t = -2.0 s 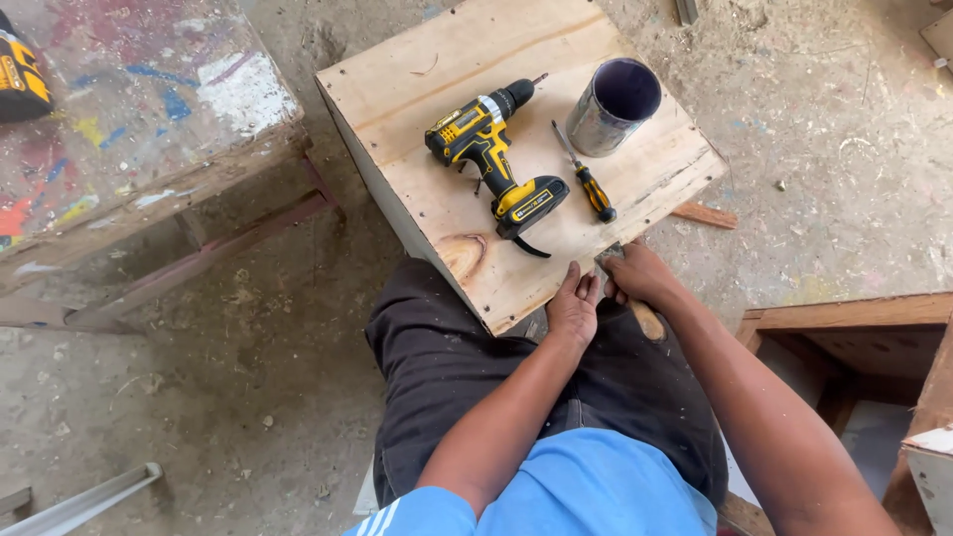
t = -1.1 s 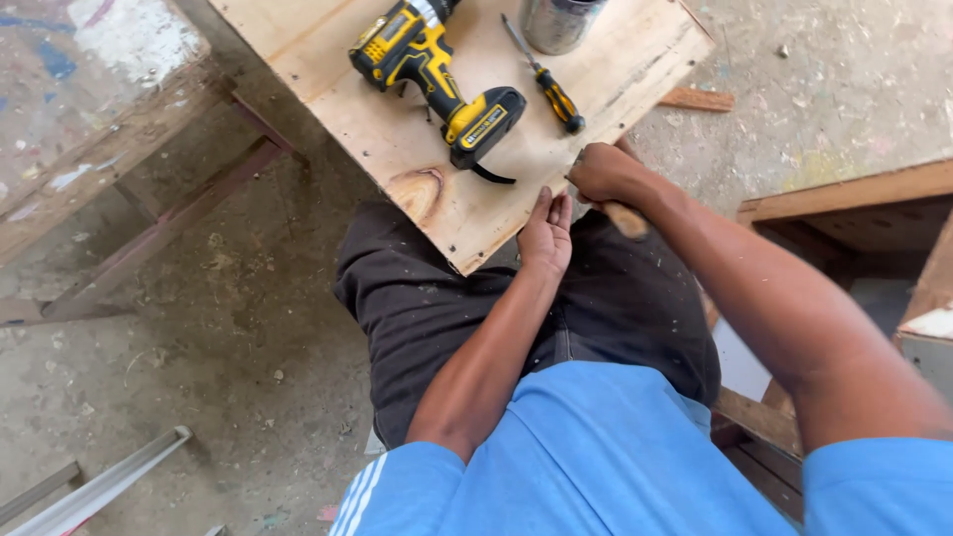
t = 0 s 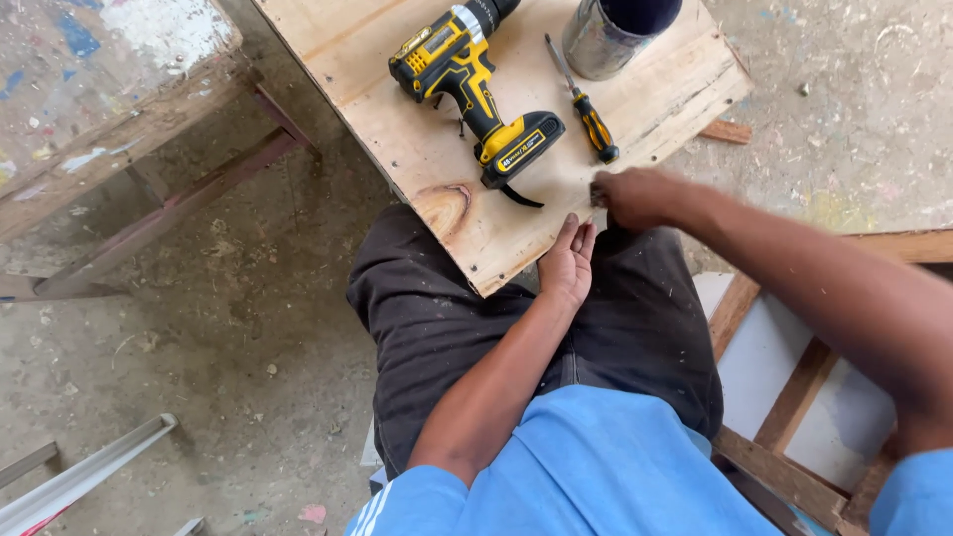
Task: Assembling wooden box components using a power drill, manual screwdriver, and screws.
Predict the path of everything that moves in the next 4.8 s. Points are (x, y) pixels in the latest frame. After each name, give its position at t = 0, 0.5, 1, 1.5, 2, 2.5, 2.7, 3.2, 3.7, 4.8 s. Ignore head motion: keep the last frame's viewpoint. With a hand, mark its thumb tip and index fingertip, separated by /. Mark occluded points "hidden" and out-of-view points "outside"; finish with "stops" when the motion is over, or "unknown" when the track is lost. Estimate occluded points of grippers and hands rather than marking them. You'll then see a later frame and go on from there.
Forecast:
wooden-handled putty knife: (614, 197) (639, 258) (631, 255) (613, 193) (633, 237) (661, 192) (646, 251) (625, 212) (668, 202) (657, 210)
right hand: (603, 201)/(599, 191) (612, 207)/(623, 207) (613, 211)/(630, 197) (606, 203)/(600, 196) (603, 202)/(601, 219) (603, 211)/(603, 196) (603, 202)/(604, 227) (618, 208)/(627, 211) (607, 206)/(606, 198) (609, 211)/(608, 209)

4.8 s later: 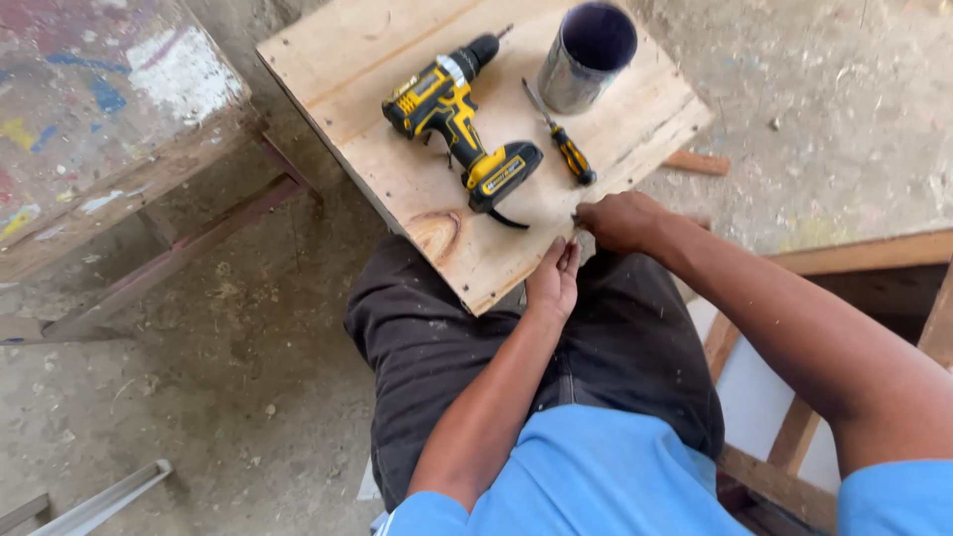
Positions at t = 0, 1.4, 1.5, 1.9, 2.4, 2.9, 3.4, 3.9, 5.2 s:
yellow and black cordless drill: (450, 113) (450, 113) (450, 113) (450, 113) (450, 113) (450, 113) (450, 113) (450, 113) (560, 102)
wooden-handled putty knife: (633, 220) (615, 267) (634, 261) (627, 271) (637, 213) (661, 261) (632, 270) (642, 228) (625, 101)
left hand: (562, 236)/(555, 236) (564, 237)/(560, 240) (566, 237)/(561, 240) (565, 240)/(561, 241) (560, 239)/(555, 240) (615, 245)/(604, 217) (568, 240)/(559, 235) (571, 213)/(559, 223) (583, 169)/(579, 145)
right hand: (588, 224)/(588, 223) (583, 225)/(584, 245) (585, 222)/(591, 227) (585, 220)/(591, 225) (590, 223)/(579, 216) (669, 214)/(659, 218) (648, 232)/(637, 238) (660, 191)/(641, 197) (518, 182)/(592, 98)

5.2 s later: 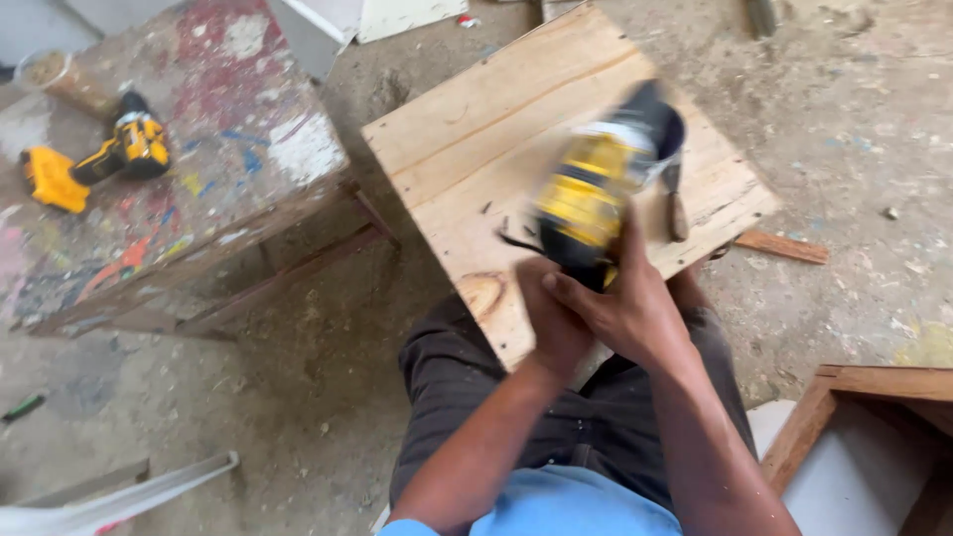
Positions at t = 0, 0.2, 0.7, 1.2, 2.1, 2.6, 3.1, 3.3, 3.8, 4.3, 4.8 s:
yellow and black cordless drill: (593, 201) (746, 285) (816, 387) (753, 407) (734, 419) (716, 419) (726, 361) (705, 308) (674, 287) stops
small dark screw: (485, 207) (485, 207) (485, 206) (531, 237) (626, 299) (619, 305) (618, 303) (618, 303) hidden hidden hidden
left hand: (593, 267)/(599, 243) (670, 343)/(670, 304) (484, 209)/(478, 198) (574, 248)/(583, 244) (620, 283)/(617, 283) (624, 313)/(633, 306) (585, 299)/(614, 319) (579, 297)/(594, 307) (577, 300)/(587, 315) stops
right hand: (531, 272)/(621, 201) (686, 268)/(670, 280) (760, 378)/(769, 370) (712, 412)/(734, 380) (709, 432)/(727, 385) (701, 445)/(714, 392) (706, 389)/(698, 330) (716, 351)/(719, 338) (661, 319)/(671, 313) (660, 323)/(657, 300) (672, 320)/(662, 300)

